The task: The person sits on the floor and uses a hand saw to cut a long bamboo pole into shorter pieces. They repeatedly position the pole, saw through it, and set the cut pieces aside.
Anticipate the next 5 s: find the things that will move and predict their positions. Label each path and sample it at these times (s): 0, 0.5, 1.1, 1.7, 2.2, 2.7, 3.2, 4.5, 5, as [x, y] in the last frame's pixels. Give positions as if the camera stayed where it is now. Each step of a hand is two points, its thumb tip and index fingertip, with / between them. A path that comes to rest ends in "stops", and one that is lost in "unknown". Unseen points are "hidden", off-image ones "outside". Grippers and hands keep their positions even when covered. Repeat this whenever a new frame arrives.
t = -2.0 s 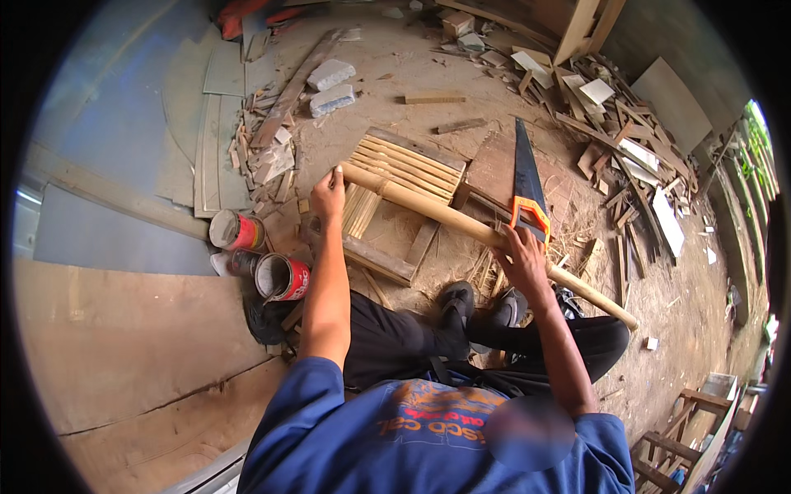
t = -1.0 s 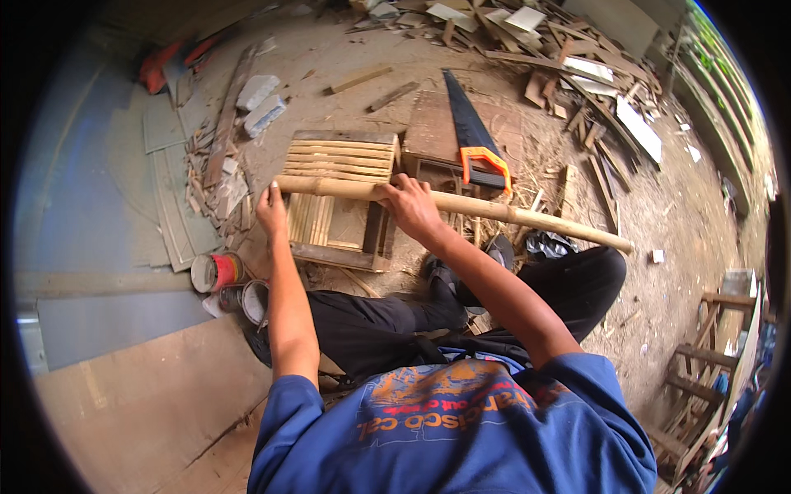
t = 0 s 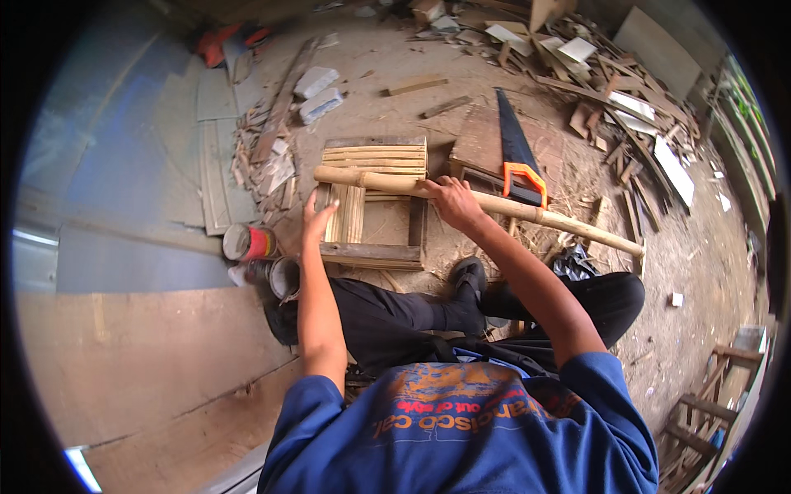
long bamboo pole: [476, 200] [461, 183] [463, 175] [465, 174] [462, 173] [465, 171] [462, 171] [449, 169] [456, 167]
hand saw with orange handle: [517, 153] [517, 153] [517, 153] [517, 153] [517, 153] [517, 153] [517, 153] [504, 214] [467, 289]
left hand: [335, 200]/[318, 191] [320, 201]/[309, 197] [320, 191]/[315, 194] [318, 189]/[317, 194] [312, 190]/[315, 195] [311, 188]/[314, 191] [364, 183]/[347, 162] [413, 180]/[397, 161] [410, 181]/[396, 161]
right hand: [434, 202]/[420, 181] [425, 193]/[409, 176] [430, 196]/[424, 175] [433, 166]/[447, 171] [435, 163]/[454, 168] [423, 165]/[448, 166] [422, 165]/[451, 167] [498, 255]/[508, 240] [464, 369]/[464, 369]

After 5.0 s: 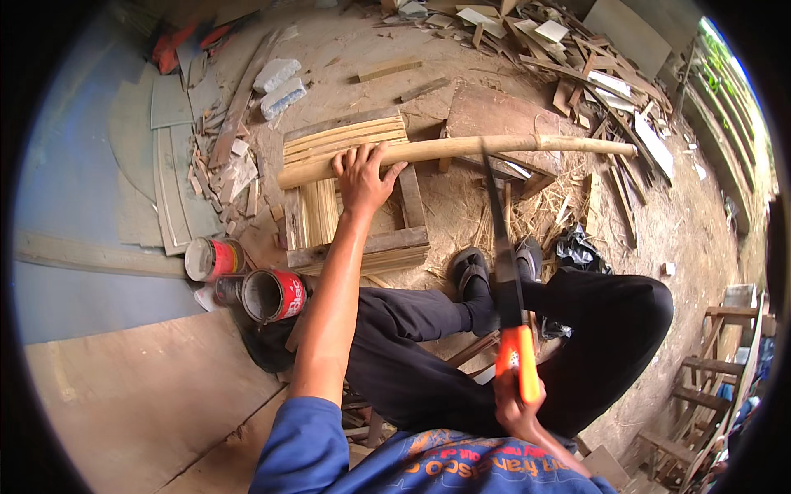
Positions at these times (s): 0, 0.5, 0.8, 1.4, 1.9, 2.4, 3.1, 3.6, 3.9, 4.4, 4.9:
hand saw with orange handle: [508, 284] [438, 241] [436, 243] [436, 246] [434, 245] [433, 220] [492, 175] [600, 189] [622, 210] [614, 217] [544, 200]
left hand: [405, 164]/[386, 143] [410, 157]/[381, 143] [410, 157]/[378, 146] [411, 156]/[382, 147] [415, 155]/[382, 146] [415, 157]/[381, 146] [398, 152]/[380, 145] [398, 161]/[379, 138] [392, 155]/[376, 130] [397, 159]/[382, 141] [399, 160]/[383, 143]
right hand: [502, 377]/[502, 377] [429, 306]/[437, 303] [431, 311]/[436, 310] [441, 303]/[443, 301] [437, 307]/[440, 306] [434, 291]/[436, 295] [480, 239]/[486, 246] [560, 225]/[558, 232] [590, 239]/[591, 241] [578, 242]/[570, 245] [515, 248]/[516, 250]

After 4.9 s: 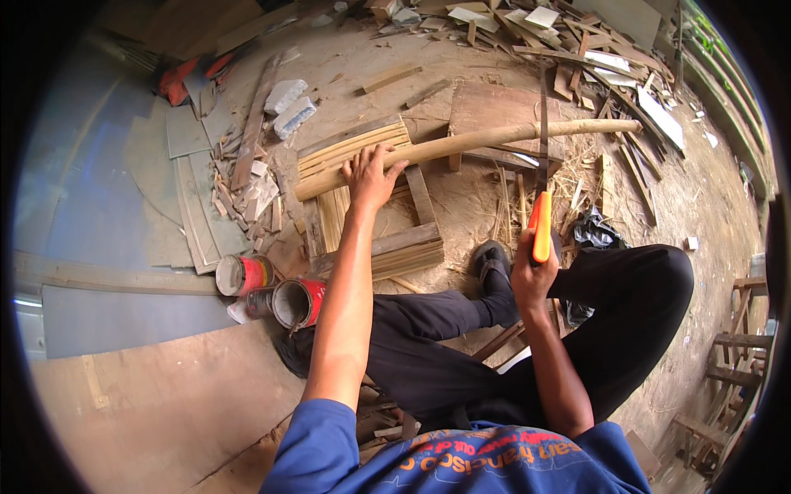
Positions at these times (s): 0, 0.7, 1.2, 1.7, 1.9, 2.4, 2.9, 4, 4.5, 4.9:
hand saw with orange handle: [543, 183] [470, 198] [480, 207] [482, 201] [483, 203] [456, 218] [440, 226] [445, 216] [439, 195] [437, 188]
right hand: [523, 233]/[525, 236] [465, 262]/[475, 255] [476, 257]/[486, 250] [479, 248]/[490, 239] [478, 247]/[488, 240] [446, 265]/[461, 249] [436, 277]/[451, 259] [443, 261]/[457, 251] [441, 244]/[454, 239] [442, 232]/[453, 228]

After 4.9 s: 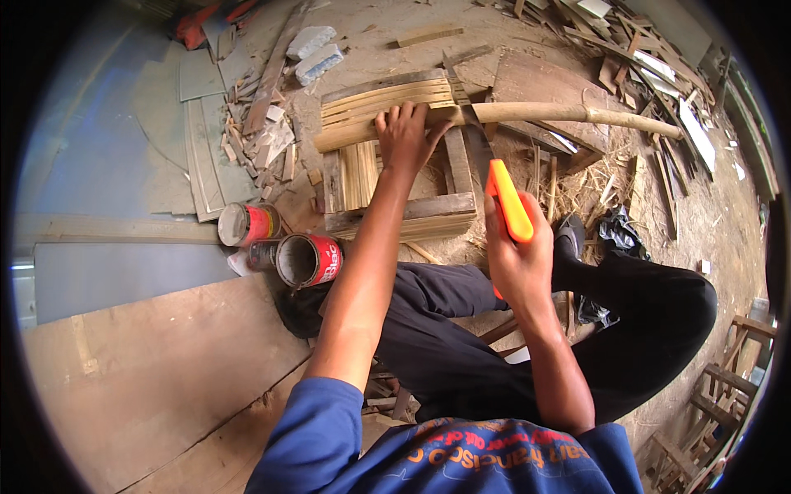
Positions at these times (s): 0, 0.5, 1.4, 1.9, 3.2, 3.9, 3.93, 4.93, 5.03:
hand saw with orange handle: [488, 158] [493, 176] [492, 171] [487, 161] [533, 175] [511, 187] [510, 186] [505, 169] [506, 173]
left hand: [449, 124]/[424, 107] [449, 124]/[425, 107] [445, 124]/[422, 107] [451, 124]/[424, 109] [451, 133]/[427, 110] [453, 134]/[426, 117] [452, 134]/[425, 117] [463, 141]/[411, 136] [464, 141]/[412, 136]
right hand: [488, 209]/[498, 206] [489, 220]/[500, 214] [487, 218]/[499, 215] [485, 219]/[497, 213] [512, 226]/[526, 217] [504, 235]/[514, 230] [505, 233]/[513, 229] [511, 215]/[512, 215] [514, 220]/[515, 221]

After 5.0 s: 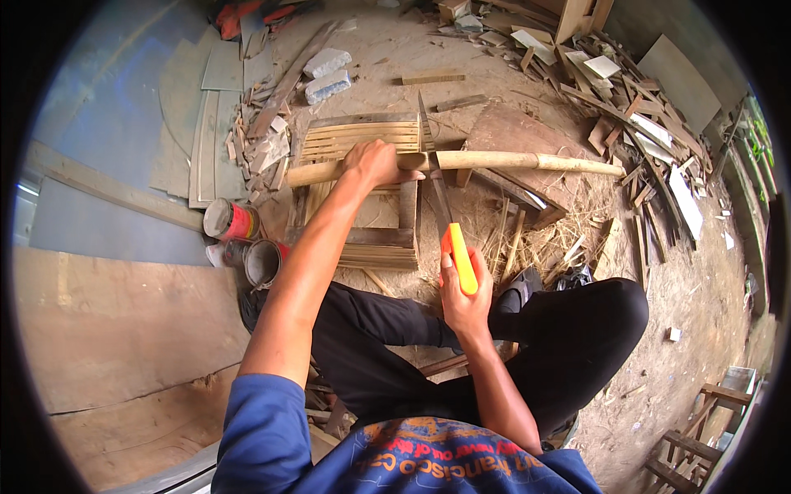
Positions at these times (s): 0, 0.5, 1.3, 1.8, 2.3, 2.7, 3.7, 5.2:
hand saw with orange handle: [445, 215] [452, 224] [459, 228] [460, 225] [467, 225] [470, 236] [470, 214] [468, 211]
left hand: [424, 181]/[380, 171] [424, 181]/[384, 166] [422, 175]/[388, 158] [424, 176]/[382, 174] [426, 182]/[383, 177] [433, 182]/[397, 172] stops
right hand: [444, 259]/[448, 260] [456, 262]/[459, 262] [466, 266]/[464, 266] [468, 262]/[465, 268] [479, 266]/[475, 276] [479, 286]/[476, 291] [485, 262]/[478, 269] [479, 266]/[474, 275]

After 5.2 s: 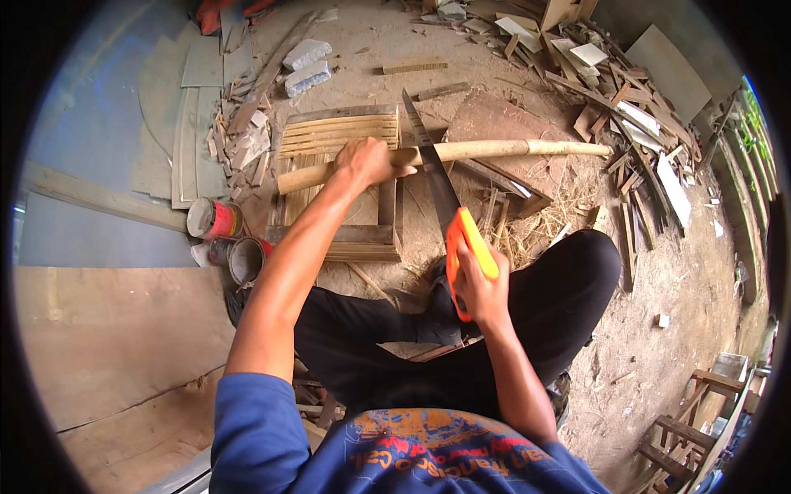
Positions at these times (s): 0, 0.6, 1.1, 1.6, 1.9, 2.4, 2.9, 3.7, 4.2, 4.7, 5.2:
hand saw with orange handle: [447, 205] [455, 244] [444, 199] [445, 217] [444, 205] [456, 253] [445, 215] [440, 183] [440, 164] [435, 156] [442, 186]
right hand: [460, 261]/[455, 270] [459, 278]/[455, 279] [452, 265]/[449, 269] [453, 279]/[453, 288] [459, 263]/[457, 273] [463, 284]/[457, 290] [453, 266]/[452, 278] [444, 229]/[445, 238] [449, 203]/[445, 215] [446, 196]/[444, 208] [457, 235]/[453, 237]

